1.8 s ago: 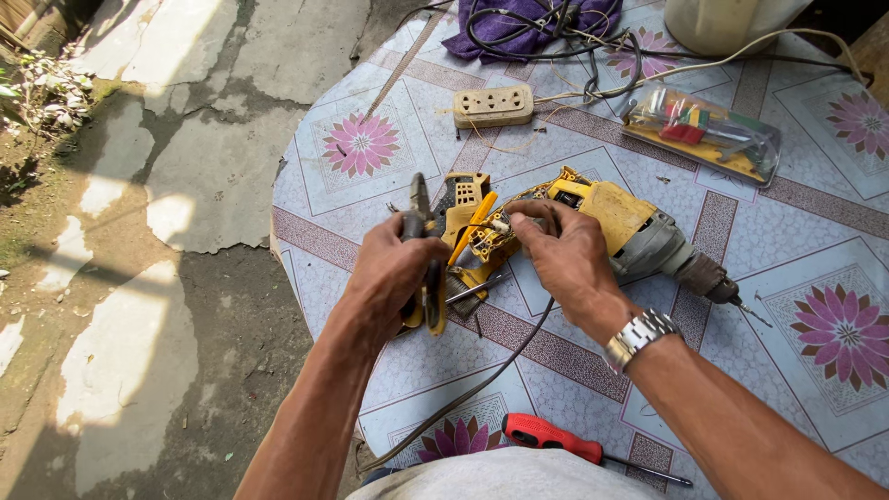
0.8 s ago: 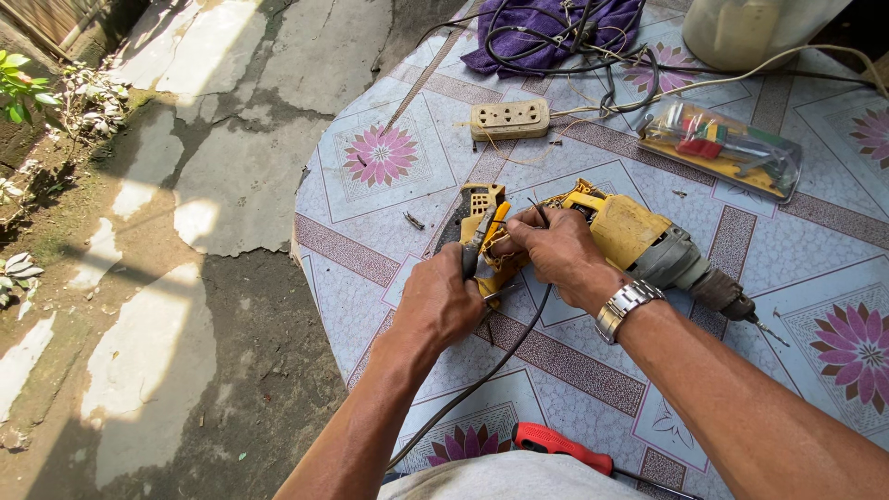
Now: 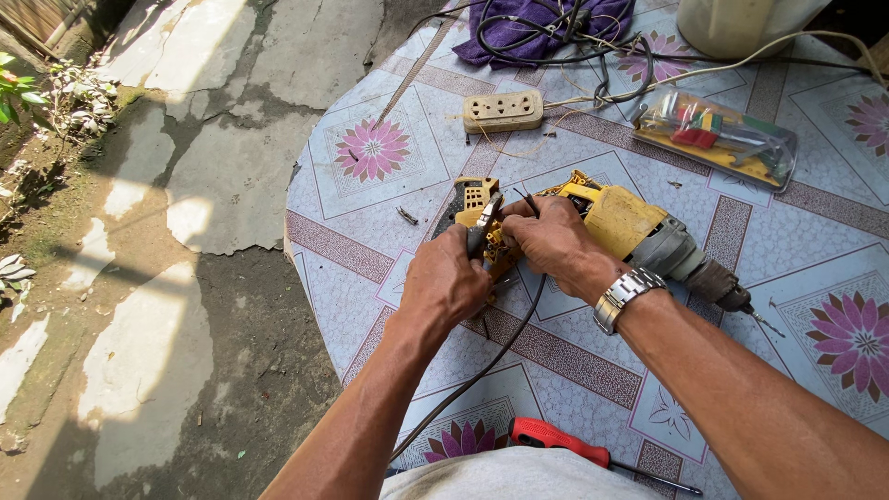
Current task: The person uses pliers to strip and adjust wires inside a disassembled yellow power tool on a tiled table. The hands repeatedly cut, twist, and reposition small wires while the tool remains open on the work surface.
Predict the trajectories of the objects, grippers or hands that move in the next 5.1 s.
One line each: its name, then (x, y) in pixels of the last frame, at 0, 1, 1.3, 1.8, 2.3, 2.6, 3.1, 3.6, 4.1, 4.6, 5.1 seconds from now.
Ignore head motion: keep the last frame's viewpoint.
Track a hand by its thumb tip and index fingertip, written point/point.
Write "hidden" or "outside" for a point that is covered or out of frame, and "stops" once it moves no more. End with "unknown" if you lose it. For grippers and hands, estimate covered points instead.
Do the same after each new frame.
left hand: (470, 264)/(470, 252) (469, 263)/(472, 240) (476, 262)/(471, 241) (483, 264)/(472, 249) (480, 271)/(468, 254) (478, 267)/(469, 257) (488, 267)/(474, 259) (477, 267)/(470, 254) (482, 247)/(471, 246) (474, 258)/(469, 243) (470, 244)/(470, 235)

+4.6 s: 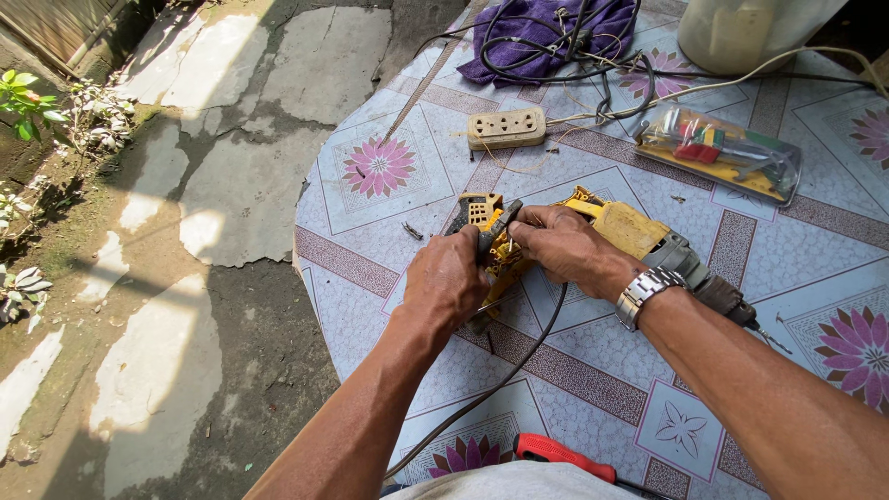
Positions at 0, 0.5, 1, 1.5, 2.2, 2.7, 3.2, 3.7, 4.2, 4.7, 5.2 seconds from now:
pliers with grey and yellow handles: (483, 243) (469, 239) (457, 233) (466, 232) (474, 245) (480, 245) (480, 247) (480, 245) (484, 242) (498, 233) (487, 242)
left hand: (479, 269)/(473, 254) (475, 255)/(474, 246) (457, 251)/(460, 249) (486, 246)/(478, 249) (475, 278)/(464, 262) (481, 284)/(466, 264) (480, 283)/(466, 273) (478, 276)/(463, 269) (481, 276)/(464, 263) (492, 267)/(474, 271) (478, 277)/(465, 266)

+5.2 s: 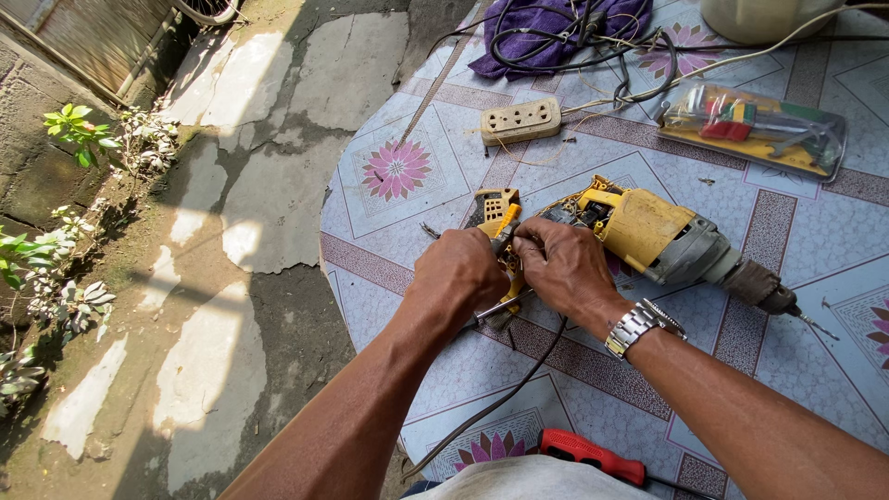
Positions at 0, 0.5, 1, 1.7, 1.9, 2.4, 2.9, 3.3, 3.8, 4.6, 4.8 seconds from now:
pliers with grey and yellow handles: (496, 246) (494, 249) (487, 250) (488, 249) (479, 230) (461, 253) (451, 261) (454, 263) (465, 271) (477, 263) (477, 262)
left hand: (488, 282)/(475, 271) (490, 273)/(483, 264) (485, 274)/(478, 269) (490, 277)/(479, 268) (485, 259)/(476, 256) (478, 245)/(482, 266) (463, 264)/(474, 272) (472, 272)/(472, 257) (475, 299)/(472, 256) stops
right hand: (519, 243)/(518, 248) (527, 229)/(520, 241) (513, 229)/(516, 242) (500, 229)/(514, 243) (496, 227)/(520, 247) (514, 225)/(513, 231) (511, 235)/(510, 237) (511, 237)/(510, 238) (514, 237)/(513, 237) (509, 243)/(509, 241) (508, 243)/(510, 238)

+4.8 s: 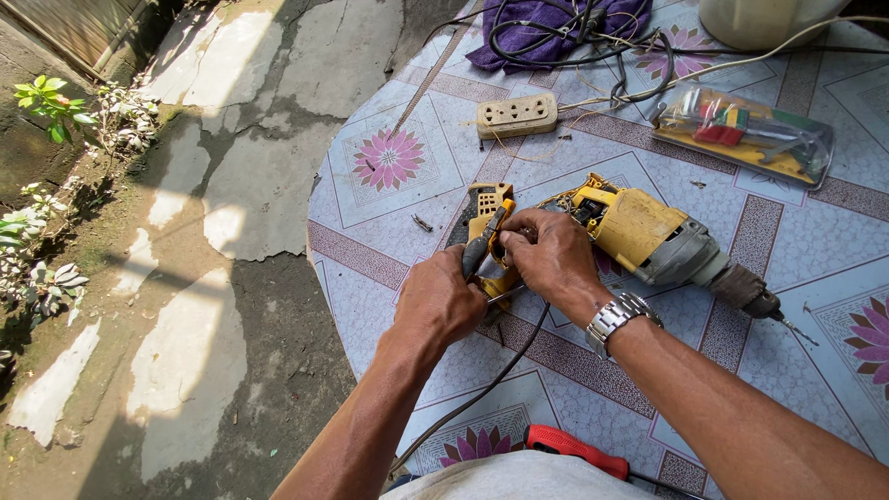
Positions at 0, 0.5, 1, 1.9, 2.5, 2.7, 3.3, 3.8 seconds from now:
left hand: (469, 290)/(470, 261) (481, 291)/(468, 278) (474, 296)/(459, 288) (468, 275)/(469, 264) (456, 281)/(460, 274) (458, 281)/(460, 273) (484, 295)/(459, 287) (484, 294)/(468, 272)
right hand: (504, 237)/(505, 232) (505, 238)/(506, 231) (507, 236)/(506, 235) (521, 216)/(529, 223) (513, 224)/(510, 239) (512, 227)/(508, 239) (505, 246)/(506, 243) (503, 244)/(504, 240)

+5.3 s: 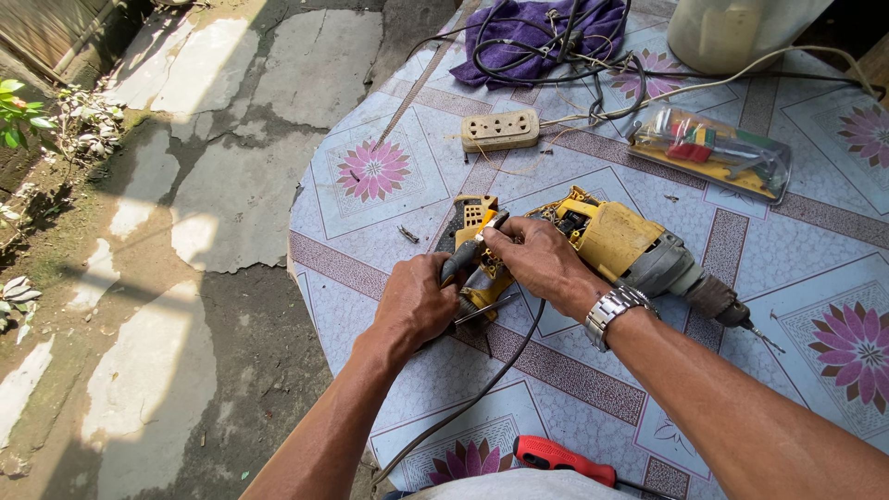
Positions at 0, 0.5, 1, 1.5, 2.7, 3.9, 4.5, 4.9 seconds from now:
left hand: (451, 285)/(460, 277) (446, 284)/(459, 275) (449, 290)/(460, 267) (453, 290)/(466, 271) (474, 281)/(469, 290) (481, 281)/(470, 293) (470, 289)/(454, 292) (463, 298)/(451, 292)

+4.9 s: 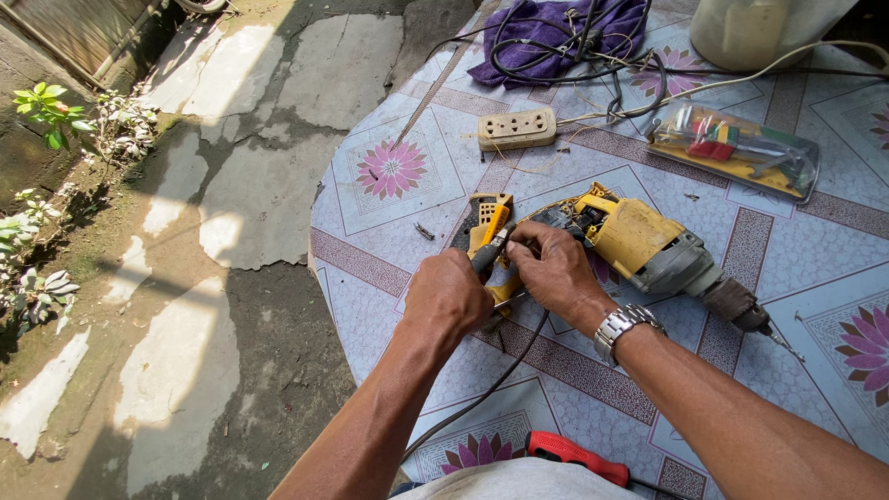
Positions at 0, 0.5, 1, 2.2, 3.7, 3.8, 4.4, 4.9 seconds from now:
pliers with grey and yellow handles: (481, 262) (481, 259) (483, 260) (483, 260) (459, 198) (461, 212) (458, 217) (475, 215)
left hand: (476, 297)/(465, 291) (483, 280)/(478, 279) (470, 286)/(476, 282) (497, 281)/(473, 288) (467, 215)/(470, 224) (480, 218)/(477, 237) (502, 237)/(493, 239) (508, 240)/(499, 244)
right hand: (509, 246)/(509, 251) (516, 233)/(514, 248) (521, 231)/(524, 241) (518, 234)/(512, 248) (491, 248)/(513, 251) (501, 238)/(505, 240) (520, 233)/(508, 235) (517, 227)/(507, 231)

